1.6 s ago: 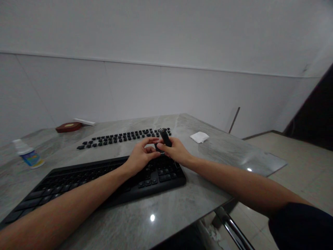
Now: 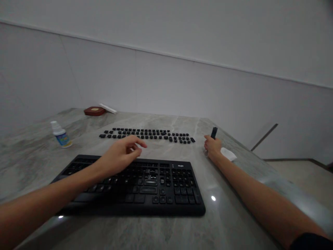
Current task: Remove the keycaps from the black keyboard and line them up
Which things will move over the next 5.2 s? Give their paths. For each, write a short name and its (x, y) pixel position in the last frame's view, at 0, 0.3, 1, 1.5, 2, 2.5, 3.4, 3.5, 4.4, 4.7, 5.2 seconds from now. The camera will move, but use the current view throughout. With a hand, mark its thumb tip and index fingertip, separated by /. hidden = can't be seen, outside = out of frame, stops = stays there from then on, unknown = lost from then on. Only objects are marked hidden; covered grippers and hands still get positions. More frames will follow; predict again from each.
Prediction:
black keyboard: (130, 187) (130, 187) (156, 192) (163, 202) stops
black keycap puller: hidden hidden (207, 155) (159, 152) (126, 174) (125, 162) (130, 156) (127, 160) (127, 164) (124, 169) (116, 178)
left hand: (141, 154)/(144, 150) (74, 156)/(72, 156) (104, 164)/(91, 173) (103, 159)/(101, 164) (101, 186)/(97, 187) (102, 172)/(100, 184) (105, 176)/(104, 178) (105, 174)/(104, 177) (103, 179)/(102, 182) (102, 189)/(98, 193) (95, 195)/(97, 198)

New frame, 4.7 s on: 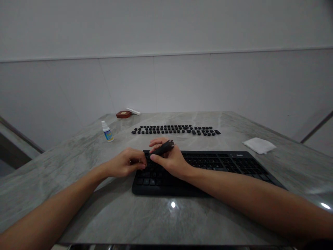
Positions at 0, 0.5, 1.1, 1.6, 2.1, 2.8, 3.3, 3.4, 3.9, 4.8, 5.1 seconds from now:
black keycap puller: (162, 149) (159, 154) (158, 154) (157, 154) (156, 171) (155, 153) (154, 156) (154, 157) (153, 154) (143, 158) (142, 161)
left hand: (145, 166)/(142, 170) (141, 170)/(143, 173) (139, 170)/(137, 170) (137, 169)/(136, 172) (135, 172)/(129, 175) (136, 170)/(133, 173) (137, 170)/(139, 169) (138, 169)/(139, 169) (139, 168)/(137, 168) (142, 165)/(143, 166) (141, 165)/(141, 166)
right hand: (151, 157)/(150, 148) (148, 164)/(143, 153) (147, 166)/(146, 160) (147, 165)/(141, 158) (144, 183)/(139, 180) (145, 165)/(144, 168) (144, 166)/(143, 165) (145, 166)/(143, 165) (143, 167)/(142, 165) (147, 168)/(148, 170) (147, 167)/(146, 166)

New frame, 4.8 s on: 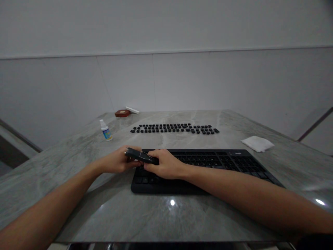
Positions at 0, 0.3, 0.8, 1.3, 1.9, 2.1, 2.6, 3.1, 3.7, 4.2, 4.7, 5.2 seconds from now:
black keycap puller: (142, 157) (141, 159) (158, 159) (153, 182) (161, 175) (159, 167) (159, 163) (161, 174) (160, 178) stops
left hand: (141, 164)/(141, 165) (140, 163)/(140, 165) (140, 168)/(137, 170) (138, 167)/(140, 167) (138, 165)/(136, 167) (137, 165)/(136, 166) (137, 166)/(137, 166) (139, 168)/(136, 170) (136, 170)/(134, 170) (138, 169)/(134, 172) (135, 164)/(135, 170) (135, 164)/(135, 171)
right hand: (145, 166)/(147, 168) (146, 166)/(145, 165) (148, 162)/(145, 162) (149, 171)/(142, 172) (144, 174)/(139, 170) (146, 171)/(139, 166) (148, 167)/(142, 165) (146, 172)/(139, 170) (147, 174)/(139, 171) (147, 174)/(140, 172) stops

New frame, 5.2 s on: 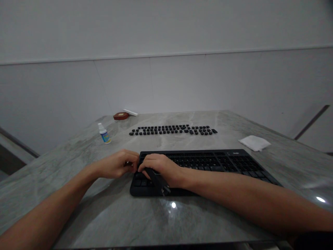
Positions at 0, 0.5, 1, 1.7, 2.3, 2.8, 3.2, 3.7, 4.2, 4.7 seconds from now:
black keycap puller: (158, 181) (155, 174) (140, 175) (157, 158) (157, 156) (155, 151) (151, 154) (154, 152) stops
left hand: (133, 167)/(133, 174) (137, 165)/(136, 170) (139, 165)/(140, 168) (139, 172)/(141, 174) (141, 172)/(142, 175) (139, 170)/(140, 174) (141, 170)/(138, 175) (141, 172)/(141, 177) stops
right hand: (144, 175)/(140, 175) (144, 171)/(142, 171) (146, 172)/(144, 171) (142, 165)/(142, 169) (144, 165)/(148, 172) (140, 160)/(140, 171) (140, 166)/(147, 172) (144, 165)/(148, 172) stops

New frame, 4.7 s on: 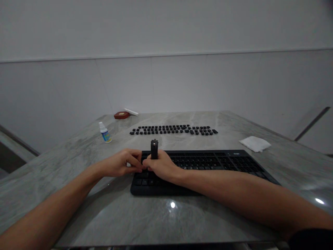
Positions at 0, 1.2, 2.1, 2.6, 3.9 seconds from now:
black keycap puller: (154, 151) (162, 146) (159, 145) (156, 149) (157, 146)
black keycap: hidden (148, 162) (147, 155) (147, 156) (129, 137)
left hand: (142, 171)/(143, 175) (144, 165)/(151, 165) (140, 157)/(147, 158) (142, 159)/(150, 160) (128, 138)/(130, 136)
right hand: (146, 164)/(148, 169) (151, 157)/(157, 163) (151, 155)/(158, 160) (149, 158)/(157, 164) (151, 156)/(158, 162)

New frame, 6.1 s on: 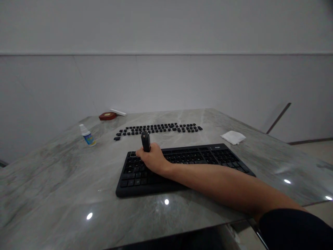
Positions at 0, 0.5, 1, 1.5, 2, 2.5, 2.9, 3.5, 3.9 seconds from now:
black keycap puller: (146, 142) (145, 141) (144, 144) (139, 151) (139, 174) (141, 160) (146, 155) (146, 158) (147, 158)
right hand: (137, 152)/(145, 158) (136, 153)/(144, 158) (137, 156)/(144, 160) (134, 161)/(136, 162) (142, 170)/(141, 168) (141, 165)/(140, 165) (141, 164)/(136, 165) stops

